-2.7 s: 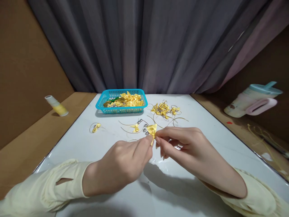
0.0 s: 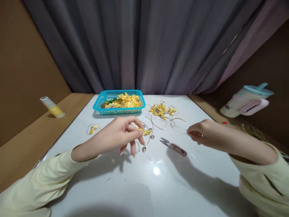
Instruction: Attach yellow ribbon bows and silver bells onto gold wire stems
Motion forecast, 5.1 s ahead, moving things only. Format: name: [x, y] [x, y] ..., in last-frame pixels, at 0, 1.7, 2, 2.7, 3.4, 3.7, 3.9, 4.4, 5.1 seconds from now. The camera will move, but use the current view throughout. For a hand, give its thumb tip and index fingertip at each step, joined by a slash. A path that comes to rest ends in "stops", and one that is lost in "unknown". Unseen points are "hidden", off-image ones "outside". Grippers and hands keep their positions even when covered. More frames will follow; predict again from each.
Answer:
yellow ribbon bow with silver bell: [145, 133] [139, 155] [137, 156] [136, 154] [139, 162] [139, 160] [143, 157] stops
left hand: [144, 130]/[147, 134] [133, 165]/[133, 168] [133, 166]/[133, 168] [130, 166]/[131, 166] [148, 145]/[152, 154] [145, 164]/[148, 166] [151, 165]/[151, 157] [153, 147]/[147, 151] [149, 149]/[153, 151]

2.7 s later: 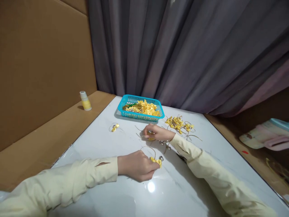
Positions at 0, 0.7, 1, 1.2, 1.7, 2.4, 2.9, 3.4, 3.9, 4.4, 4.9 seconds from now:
yellow ribbon bow with silver bell: [157, 161] [166, 169] [168, 167] [172, 165] [170, 166] [168, 167] [169, 165] [170, 168] [169, 168] [171, 166] [172, 167]
left hand: [151, 171]/[151, 171] [177, 155]/[179, 165] [174, 172]/[175, 175] [181, 174]/[178, 167] [180, 158]/[172, 160] [174, 159]/[175, 162] [173, 168]/[174, 170] [176, 162]/[173, 165] [176, 163]/[173, 164] [177, 160]/[173, 162] [180, 165]/[173, 162]
right hand: [145, 137]/[147, 136] [180, 144]/[170, 139] [185, 162]/[176, 158] [183, 165]/[174, 160] [184, 158]/[177, 153] [180, 163]/[175, 167] [177, 166]/[178, 173] [177, 165]/[170, 164] [175, 165]/[176, 171] [185, 164]/[176, 150] [178, 165]/[175, 168]

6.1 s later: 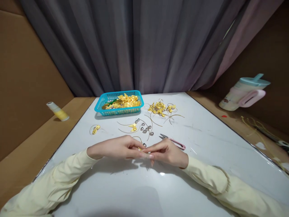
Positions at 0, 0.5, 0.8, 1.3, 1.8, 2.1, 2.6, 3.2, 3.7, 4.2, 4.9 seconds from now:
yellow ribbon bow with silver bell: [140, 149] [139, 147] [140, 149] [140, 151] [141, 154] [140, 154] [139, 154] [138, 153] hidden hidden [138, 155]
left hand: [147, 155]/[148, 161] [145, 153]/[146, 157] [147, 153]/[148, 157] [153, 153]/[149, 154] [150, 147]/[146, 149] [151, 146]/[147, 150] [150, 141]/[148, 146] [149, 139]/[152, 142] [148, 142]/[152, 143] [150, 148]/[151, 147] [151, 144]/[150, 147]
right hand: [148, 157]/[140, 154] [149, 156]/[141, 153] [148, 149]/[148, 148] [151, 153]/[147, 149] [154, 150]/[153, 148] [152, 149]/[153, 149] [152, 148]/[154, 150] [154, 144]/[155, 148] [155, 145]/[154, 147] [150, 144]/[157, 150] [152, 149]/[147, 145]

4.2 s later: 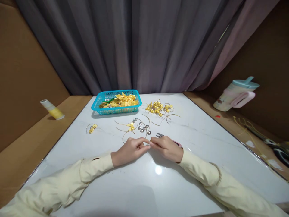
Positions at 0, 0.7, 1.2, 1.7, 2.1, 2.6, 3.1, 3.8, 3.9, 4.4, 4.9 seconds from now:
left hand: [148, 147]/[150, 146] [150, 143]/[149, 146] [150, 143]/[149, 146] [149, 143]/[148, 146] [148, 142]/[148, 146] [148, 138]/[146, 144] [149, 138]/[147, 142] [146, 135]/[146, 139] [146, 139]/[146, 137] [146, 144]/[149, 137] [145, 144]/[147, 138]
right hand: [149, 143]/[156, 149] [151, 148]/[146, 144] [149, 145]/[152, 149] [152, 145]/[148, 144] [151, 143]/[148, 144] [153, 142]/[146, 141] [153, 142]/[145, 140] [153, 142]/[146, 142] stops

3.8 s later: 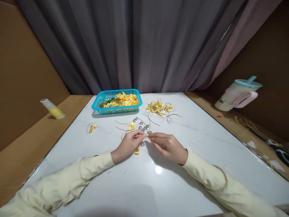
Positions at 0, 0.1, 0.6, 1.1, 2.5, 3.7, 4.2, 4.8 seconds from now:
left hand: [146, 135]/[146, 139] [147, 139]/[146, 137] [147, 144]/[149, 136] [145, 143]/[147, 138] [148, 142]/[147, 144] [148, 140]/[148, 144] [149, 141]/[149, 144] [148, 140]/[150, 142]
right hand: [154, 141]/[147, 142] [153, 141]/[147, 143] [153, 142]/[145, 143] [151, 143]/[145, 143] [151, 141]/[147, 145] [152, 143]/[149, 143] [153, 143]/[149, 143] [155, 142]/[152, 143]

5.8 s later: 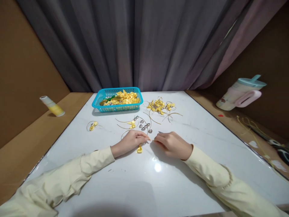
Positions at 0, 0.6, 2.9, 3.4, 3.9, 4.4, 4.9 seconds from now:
left hand: [149, 139]/[150, 141] [148, 139]/[149, 141] [147, 144]/[149, 147] [147, 145]/[149, 148] [141, 135]/[145, 138] [144, 164]/[142, 162] [142, 159]/[151, 156]
right hand: [158, 142]/[157, 145] [162, 145]/[165, 148] unknown

